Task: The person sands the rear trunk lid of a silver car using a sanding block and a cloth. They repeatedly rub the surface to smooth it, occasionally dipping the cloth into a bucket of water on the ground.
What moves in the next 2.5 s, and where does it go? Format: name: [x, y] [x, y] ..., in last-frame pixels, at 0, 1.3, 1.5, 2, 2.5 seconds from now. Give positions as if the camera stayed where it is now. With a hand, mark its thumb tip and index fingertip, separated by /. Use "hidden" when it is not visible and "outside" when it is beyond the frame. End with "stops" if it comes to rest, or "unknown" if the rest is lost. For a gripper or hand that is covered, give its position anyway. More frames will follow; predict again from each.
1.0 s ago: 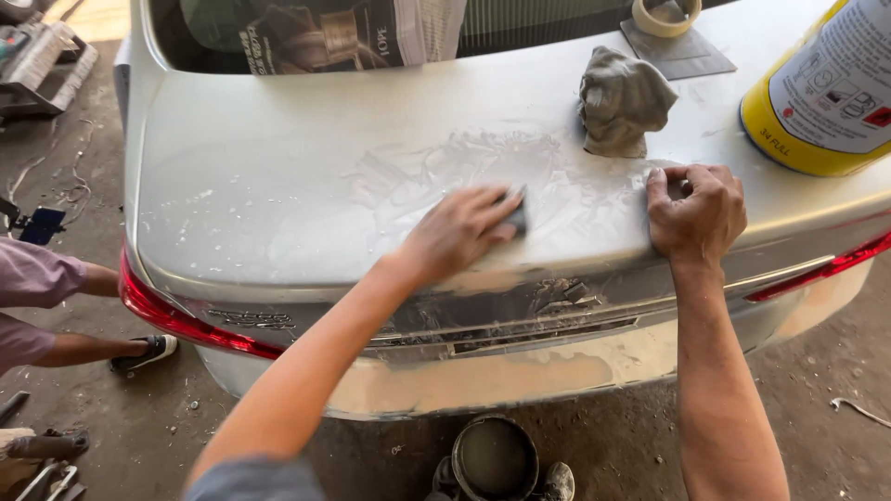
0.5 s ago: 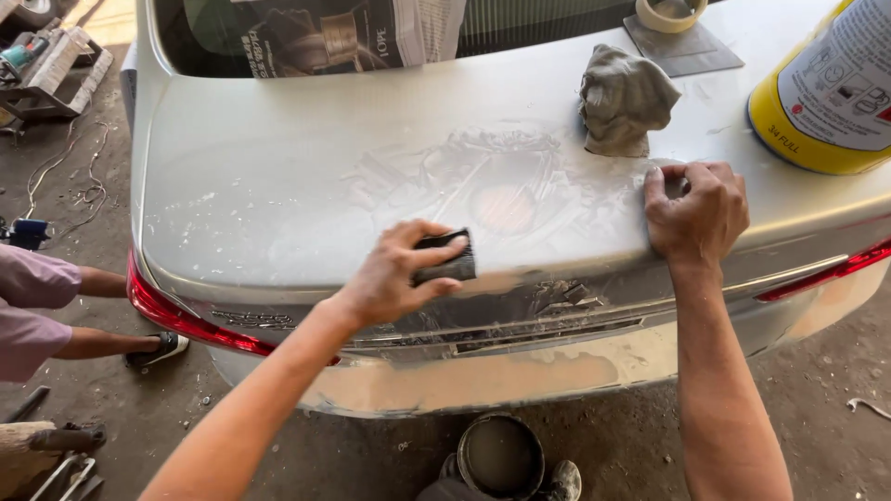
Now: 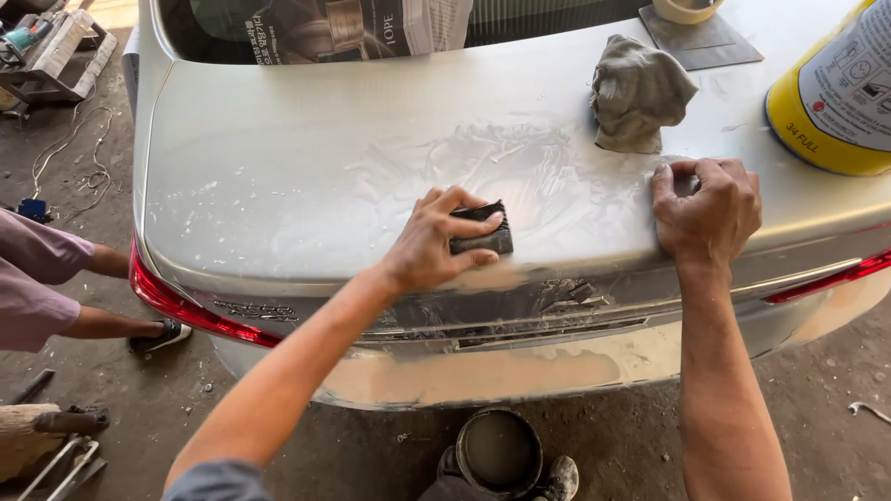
black sanding block: [482, 231] [449, 215] [523, 151] [512, 218] [589, 244]
left hand: [502, 258]/[507, 219] [472, 238]/[479, 203] [527, 185]/[531, 155] [521, 233]/[526, 196] [606, 266]/[606, 227]

